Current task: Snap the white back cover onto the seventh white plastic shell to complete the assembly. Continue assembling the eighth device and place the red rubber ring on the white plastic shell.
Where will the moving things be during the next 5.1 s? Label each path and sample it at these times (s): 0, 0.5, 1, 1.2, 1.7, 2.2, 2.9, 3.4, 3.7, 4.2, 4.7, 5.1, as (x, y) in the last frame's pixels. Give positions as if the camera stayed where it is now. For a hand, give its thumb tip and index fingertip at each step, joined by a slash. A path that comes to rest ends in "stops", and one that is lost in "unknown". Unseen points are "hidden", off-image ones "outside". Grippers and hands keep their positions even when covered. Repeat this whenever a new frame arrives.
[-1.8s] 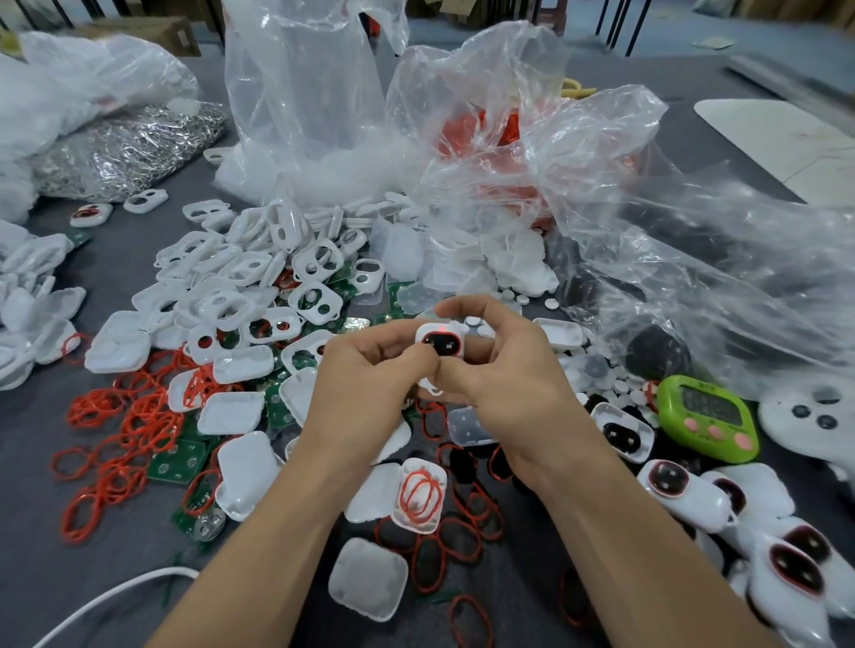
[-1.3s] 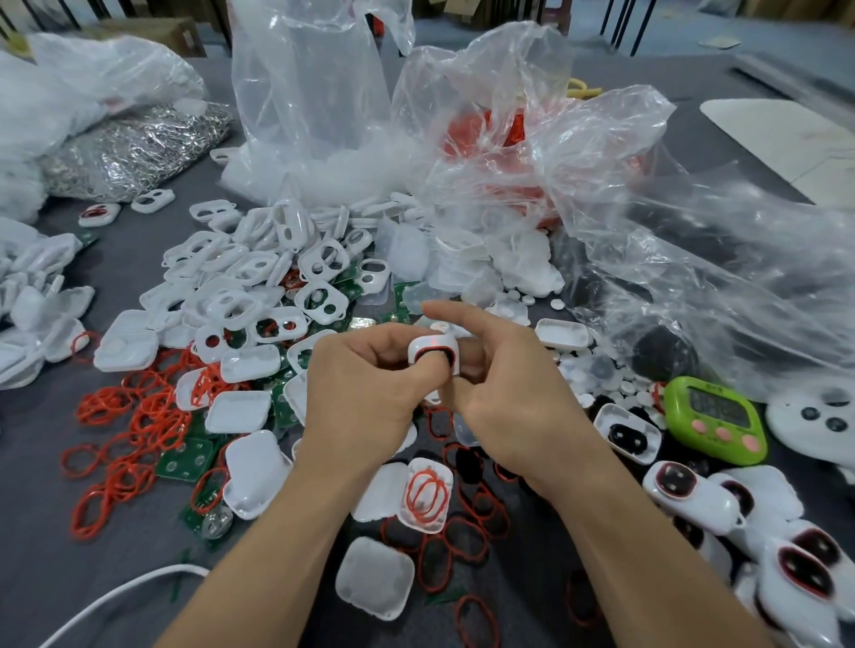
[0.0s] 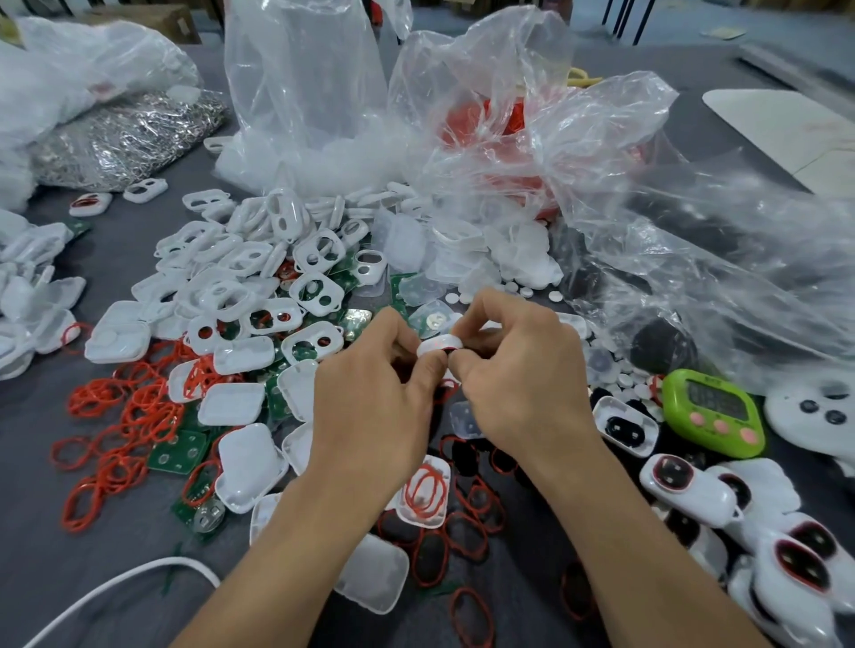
assembled white device with black face: (438, 347) (442, 346) (443, 346) (439, 352) (448, 352) (445, 335) (460, 356) (462, 318) (460, 324) (458, 323) (436, 348) (433, 349)
left hand: (438, 344)/(421, 361) (438, 350)/(451, 349) (434, 350)/(456, 338) (429, 351)/(450, 341) (428, 361)/(462, 335) (430, 340)/(441, 316) (413, 336)/(427, 305) (441, 339)/(451, 284) (440, 345)/(450, 292) (444, 341)/(450, 288) (438, 349)/(466, 325) (430, 354)/(457, 328)
right hand: (457, 354)/(460, 342) (458, 348)/(460, 341) (453, 349)/(460, 337) (456, 367)/(442, 341) (458, 360)/(453, 341) (455, 361)/(443, 322) (497, 357)/(449, 330) (448, 348)/(434, 318) (447, 357)/(435, 324) (445, 358)/(432, 329) (440, 370)/(419, 354) (435, 376)/(418, 352)

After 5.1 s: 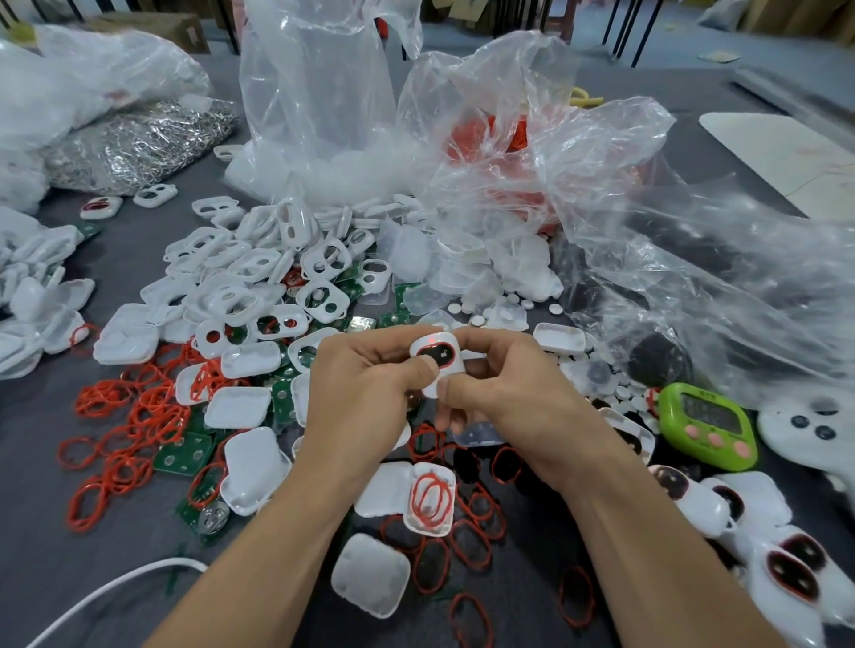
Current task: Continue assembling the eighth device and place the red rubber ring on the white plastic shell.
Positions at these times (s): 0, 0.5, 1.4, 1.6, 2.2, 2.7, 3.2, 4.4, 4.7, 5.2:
assembled white device with black face: (437, 358) (453, 348) (450, 357) (449, 355) (450, 364) (623, 367) (688, 456) (668, 438) stops
white plastic shell with two holes: hidden hidden hidden hidden hidden hidden hidden (383, 338) (378, 326) (406, 300)
left hand: (434, 362)/(462, 338) (454, 353)/(467, 309) (443, 360)/(441, 357) (438, 358)/(427, 359) (439, 358)/(401, 402) (451, 357)/(454, 360) (457, 378)/(475, 376) (369, 355)/(379, 282) (380, 333)/(375, 286) (395, 296)/(420, 277)
right hand: (438, 384)/(422, 360) (449, 371)/(431, 347) (452, 380)/(458, 355) (457, 374)/(459, 352) (460, 377)/(471, 368) (610, 362)/(594, 336) (699, 410)/(668, 400) (425, 337)/(392, 311) (438, 308)/(424, 289) (403, 315)/(397, 327)

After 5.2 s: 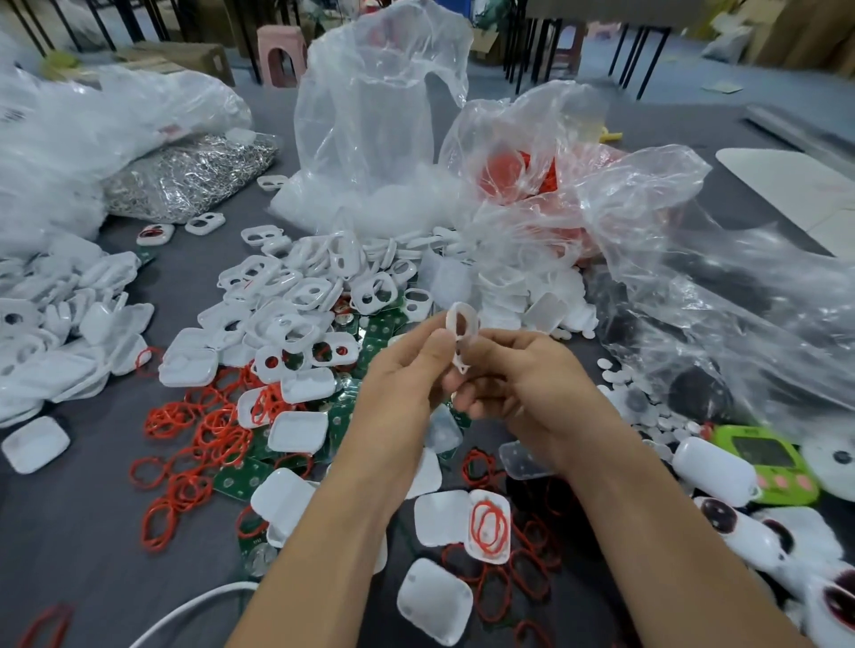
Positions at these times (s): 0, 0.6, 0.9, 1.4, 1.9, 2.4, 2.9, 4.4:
white plastic shell with two holes: (461, 333) (386, 330) (451, 357) (496, 376) (495, 379) (491, 388) (490, 372) (464, 381)
red rubber ring: hidden (445, 377) (523, 324) (494, 362) (492, 364) (489, 372) (485, 358) (489, 354)
left hand: (454, 330)/(476, 312) (359, 304)/(395, 298) (431, 332)/(466, 337) (475, 367)/(500, 350) (487, 377)/(502, 349) (482, 391)/(504, 363) (478, 374)/(491, 343) (453, 342)/(489, 346)
right hand: (456, 346)/(451, 358) (445, 373)/(437, 378) (522, 317)/(538, 314) (513, 346)/(502, 347) (505, 348)/(491, 350) (495, 354)/(495, 362) (488, 345)/(496, 354) (494, 356)/(493, 356)

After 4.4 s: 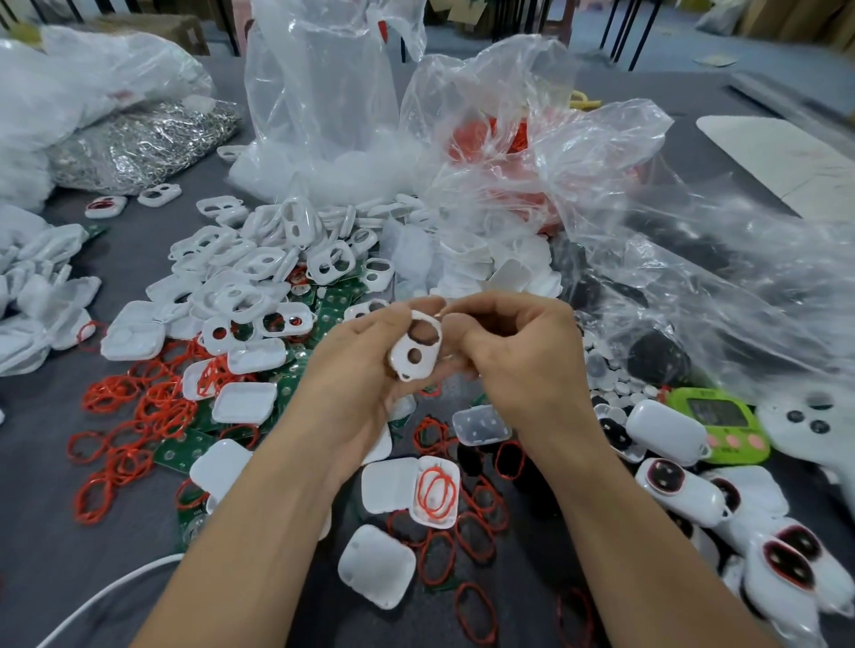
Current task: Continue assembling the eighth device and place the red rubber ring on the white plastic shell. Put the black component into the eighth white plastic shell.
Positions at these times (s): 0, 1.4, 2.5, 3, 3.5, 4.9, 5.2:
white plastic shell with two holes: (415, 347) (439, 344) (432, 375) (439, 398) (444, 363) (432, 350) (452, 329)
red rubber ring: (438, 318) (445, 332) (437, 359) (444, 380) (448, 346) (438, 342) (459, 314)
left hand: (404, 308)/(441, 311) (420, 348)/(419, 292) (418, 373)/(434, 330) (427, 399)/(455, 351) (431, 344)/(443, 329) (434, 353)/(435, 317) (458, 339)/(438, 263)
right hand: (445, 321)/(441, 319) (456, 318)/(451, 326) (432, 370)/(429, 351) (439, 399)/(465, 366) (443, 341)/(465, 335) (438, 338)/(440, 327) (453, 322)/(439, 312)

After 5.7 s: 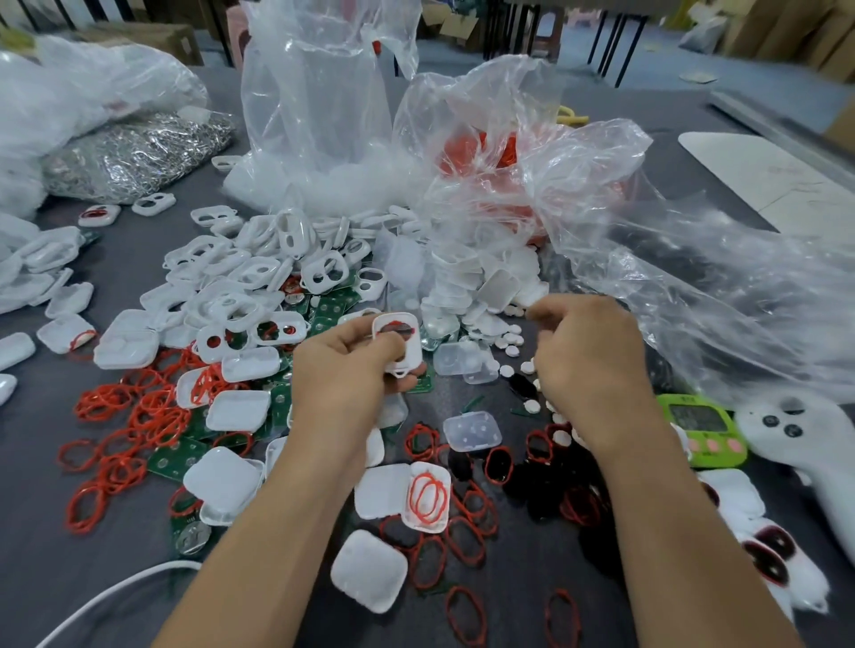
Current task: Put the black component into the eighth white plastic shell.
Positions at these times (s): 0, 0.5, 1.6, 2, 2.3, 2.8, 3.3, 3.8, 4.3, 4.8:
white plastic shell with two holes: (397, 343) (414, 349) (430, 353) (440, 359) (445, 363) (439, 357) (445, 367) (445, 369) (441, 376) (435, 363)
red rubber ring: (397, 330) (411, 338) (425, 340) hidden hidden hidden hidden hidden hidden hidden
black oval component: hidden hidden (445, 326) (436, 341) (437, 341) (437, 342) (440, 352) (441, 351) (438, 347) (434, 343)
left hand: (397, 342)/(400, 322) (426, 361)/(427, 328) (436, 352)/(455, 333) (435, 364)/(468, 344) (430, 343)/(469, 343) (433, 337)/(466, 325) (439, 359)/(479, 337) (437, 361)/(478, 344) (424, 348)/(463, 354) (431, 345)/(465, 343)
right hand: (545, 337)/(518, 319) (505, 393)/(505, 386) (450, 334)/(448, 321) (435, 357)/(430, 337) (439, 357)/(432, 340) (447, 339)/(447, 332) (444, 352)/(451, 344) (449, 355)/(449, 349) (441, 359)/(445, 360) (444, 346)/(445, 343)

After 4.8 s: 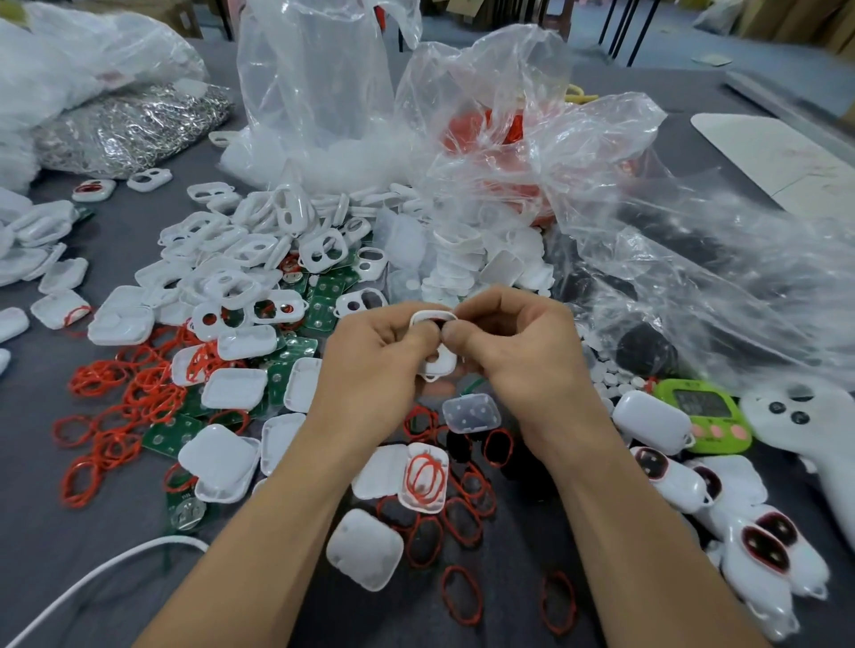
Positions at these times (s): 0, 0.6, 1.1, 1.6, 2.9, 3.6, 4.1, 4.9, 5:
white plastic shell with two holes: (434, 343) (387, 318) (434, 319) (431, 317) (435, 334) (408, 336) (422, 328) (439, 330) (439, 333)
black oval component: (434, 323) (387, 301) (428, 308) (425, 306) (432, 321) (405, 324) (417, 317) (434, 315) (436, 318)
small white round button: hidden hidden hidden (463, 322) (439, 345) (432, 341) (426, 338) hidden hidden
translucent rectangular insert: (470, 413) (470, 413) (470, 413) (470, 413) (470, 413) (464, 415) (494, 336) (437, 328) (438, 332)
left hand: (431, 325)/(466, 323) (396, 318)/(411, 303) (416, 308)/(450, 306) (423, 312)/(452, 302) (445, 352)/(462, 320) (412, 360)/(431, 324) (409, 327)/(440, 311) (423, 311)/(460, 302) (425, 313)/(463, 302)
right hand: (444, 326)/(445, 323) (536, 351)/(527, 343) (513, 334)/(508, 346) (467, 313)/(463, 317) (494, 287)/(486, 308) (459, 420)/(459, 399) (486, 351)/(483, 311) (452, 325)/(452, 315) (447, 326)/(450, 323)

